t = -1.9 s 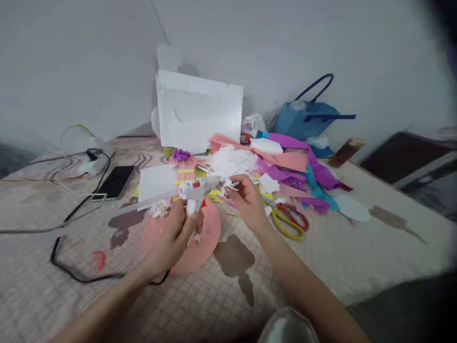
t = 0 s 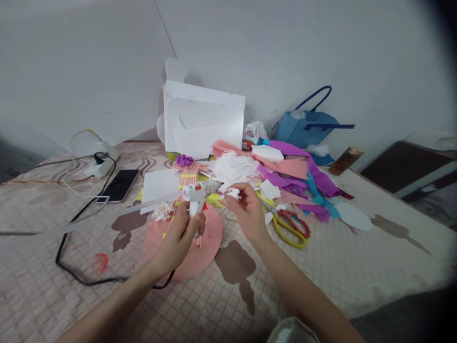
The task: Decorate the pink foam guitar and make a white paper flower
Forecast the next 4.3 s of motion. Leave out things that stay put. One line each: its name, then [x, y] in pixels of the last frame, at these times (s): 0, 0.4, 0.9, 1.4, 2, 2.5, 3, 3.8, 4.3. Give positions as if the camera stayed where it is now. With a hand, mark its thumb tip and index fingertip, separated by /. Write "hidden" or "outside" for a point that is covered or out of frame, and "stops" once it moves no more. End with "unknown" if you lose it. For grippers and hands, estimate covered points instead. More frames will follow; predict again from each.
white hot glue gun: [197, 193] [203, 197] [200, 195] [201, 196] [206, 199] [194, 189] [199, 196] [191, 190] [182, 186]
crumpled white paper scrap: [232, 192] [224, 202] [216, 204] [215, 202] [223, 200] [245, 187] [218, 201] [245, 184] [239, 208]
left hand: [199, 215]/[196, 221] [205, 218]/[202, 222] [203, 217]/[198, 222] [203, 217]/[201, 219] [207, 220]/[205, 221] [195, 210]/[193, 214] [203, 216]/[199, 219] [198, 209]/[194, 216] [187, 203]/[184, 211]
right hand: [228, 198]/[231, 191] [222, 203]/[218, 199] [217, 208]/[213, 197] [213, 210]/[217, 196] [217, 203]/[216, 200] [241, 189]/[243, 186] [214, 204]/[218, 198] [243, 186]/[248, 181] [241, 211]/[243, 204]

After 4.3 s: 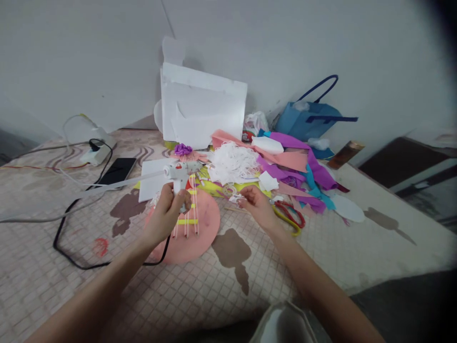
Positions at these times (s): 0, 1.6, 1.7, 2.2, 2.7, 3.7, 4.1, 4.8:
white hot glue gun: [179, 174] [179, 175] [179, 174] [188, 179] [196, 179] [197, 180] [198, 179] [194, 179]
crumpled white paper scrap: [236, 197] [212, 214] [217, 206] [315, 184] [342, 171] stops
small white paper square: [268, 181] [268, 181] [268, 181] [268, 181] [268, 181] [266, 182] [280, 174] [243, 208]
left hand: [185, 192]/[181, 199] [184, 192]/[182, 199] [185, 192]/[182, 200] [193, 197]/[190, 204] [199, 197]/[194, 206] [203, 196]/[197, 203] [204, 196]/[197, 204] [201, 198]/[196, 202]
right hand: [239, 201]/[241, 194] [217, 213]/[213, 212] [221, 208]/[218, 206] [322, 184]/[319, 182] unknown

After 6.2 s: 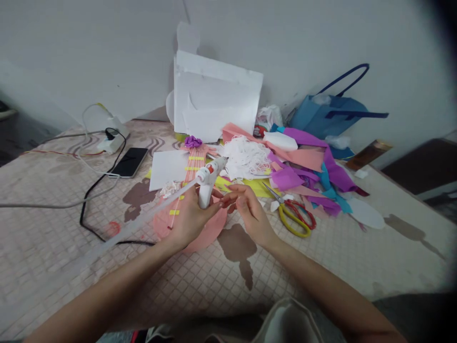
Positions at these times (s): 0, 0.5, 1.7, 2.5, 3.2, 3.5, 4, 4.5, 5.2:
white hot glue gun: [208, 175] [213, 179] [207, 175] [214, 177] [210, 178] [210, 178] [213, 180] [217, 181] [234, 186]
small white paper square: [252, 203] [252, 203] [232, 200] [235, 202] [254, 201] [251, 200] [263, 186] [266, 184] [263, 165]
left hand: [220, 201]/[209, 191] [218, 201]/[211, 195] [217, 197]/[209, 190] [220, 201]/[213, 191] [219, 201]/[211, 194] [220, 200]/[210, 194] [220, 202]/[212, 195] [217, 198]/[215, 200] [217, 200]/[215, 191]
right hand: [238, 199]/[230, 190] [259, 191]/[261, 195] [245, 208]/[237, 206] [248, 197]/[249, 200] [256, 196]/[256, 200] [256, 202]/[256, 198] [265, 186]/[268, 184] [267, 182]/[269, 183] [265, 163]/[270, 157]

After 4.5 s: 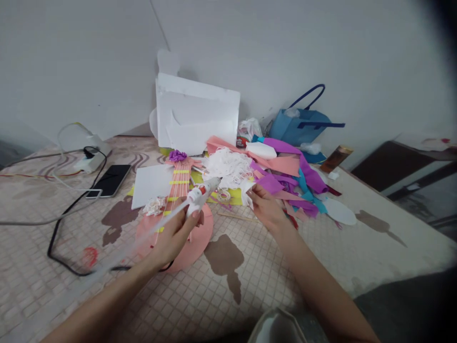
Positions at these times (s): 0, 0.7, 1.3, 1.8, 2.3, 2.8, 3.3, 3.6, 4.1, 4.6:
white hot glue gun: [199, 194] [216, 198] [222, 206] [225, 205] [228, 215] [226, 211] [227, 219] [230, 221] [227, 216] [227, 217]
small white paper square: [247, 193] [241, 176] [232, 189] [243, 183] [230, 199] [242, 194] [230, 203] stops
left hand: [199, 212]/[198, 214] [200, 214]/[198, 204] [206, 217]/[202, 218] [210, 217]/[205, 219] [213, 225]/[208, 226] [213, 223]/[205, 223] [215, 229]/[207, 226] [216, 234]/[212, 231] [215, 229]/[207, 229] [214, 229]/[206, 228]
right hand: [247, 192]/[250, 193] [242, 175]/[247, 168] [229, 183]/[233, 187] [244, 181]/[244, 187] [231, 194]/[226, 196] [245, 192]/[240, 192] [236, 210]/[227, 207] [225, 207]/[228, 208] [232, 202]/[228, 200] [233, 205]/[234, 204]

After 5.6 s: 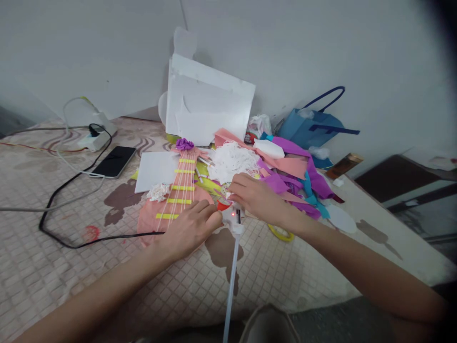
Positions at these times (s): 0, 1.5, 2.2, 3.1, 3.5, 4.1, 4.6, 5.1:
white hot glue gun: [234, 214] [234, 207] [231, 210] [230, 207] [228, 204] [226, 199] [227, 200] [228, 205]
small white paper square: [229, 194] [253, 185] [228, 202] [227, 194] [230, 198] [239, 191] [241, 189] [235, 184]
left hand: [219, 223]/[216, 223] [219, 220]/[211, 219] [219, 220]/[212, 220] [214, 215]/[210, 217] [214, 213]/[207, 216] [213, 212]/[205, 213] [214, 213]/[206, 217] [216, 218]/[208, 220]
right hand: [232, 196]/[232, 200] [255, 187]/[250, 184] [237, 202]/[228, 205] [232, 195]/[228, 203] [237, 196]/[228, 200] [240, 192]/[240, 193] [241, 192]/[238, 193] [240, 187]/[232, 183]

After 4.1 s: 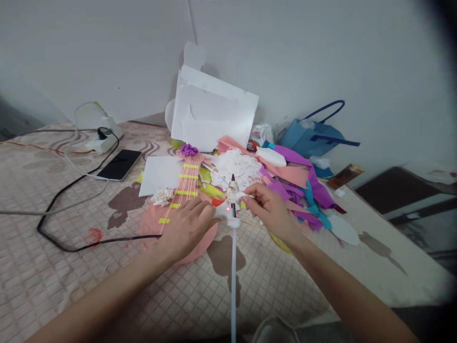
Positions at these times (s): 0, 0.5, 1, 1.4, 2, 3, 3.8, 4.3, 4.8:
white hot glue gun: [231, 206] [232, 207] [232, 212] [232, 213] [230, 209] [232, 212] [236, 224] [236, 213] [234, 215]
small white paper square: [243, 198] [246, 197] [239, 191] [237, 197] [248, 196] [240, 196] [235, 215] [259, 212] [235, 210]
left hand: [218, 219]/[209, 219] [218, 220]/[210, 223] [220, 224]/[212, 226] [220, 225]/[212, 227] [218, 223]/[210, 223] [217, 222]/[211, 225] [224, 231]/[217, 231] [222, 225]/[214, 227] [222, 224]/[213, 226]
right hand: [245, 199]/[244, 200] [246, 199]/[243, 200] [244, 195]/[237, 190] [242, 199]/[236, 199] [251, 197]/[246, 197] [250, 197]/[241, 196] [241, 212]/[233, 217] [260, 209]/[251, 213] [242, 214]/[234, 213]

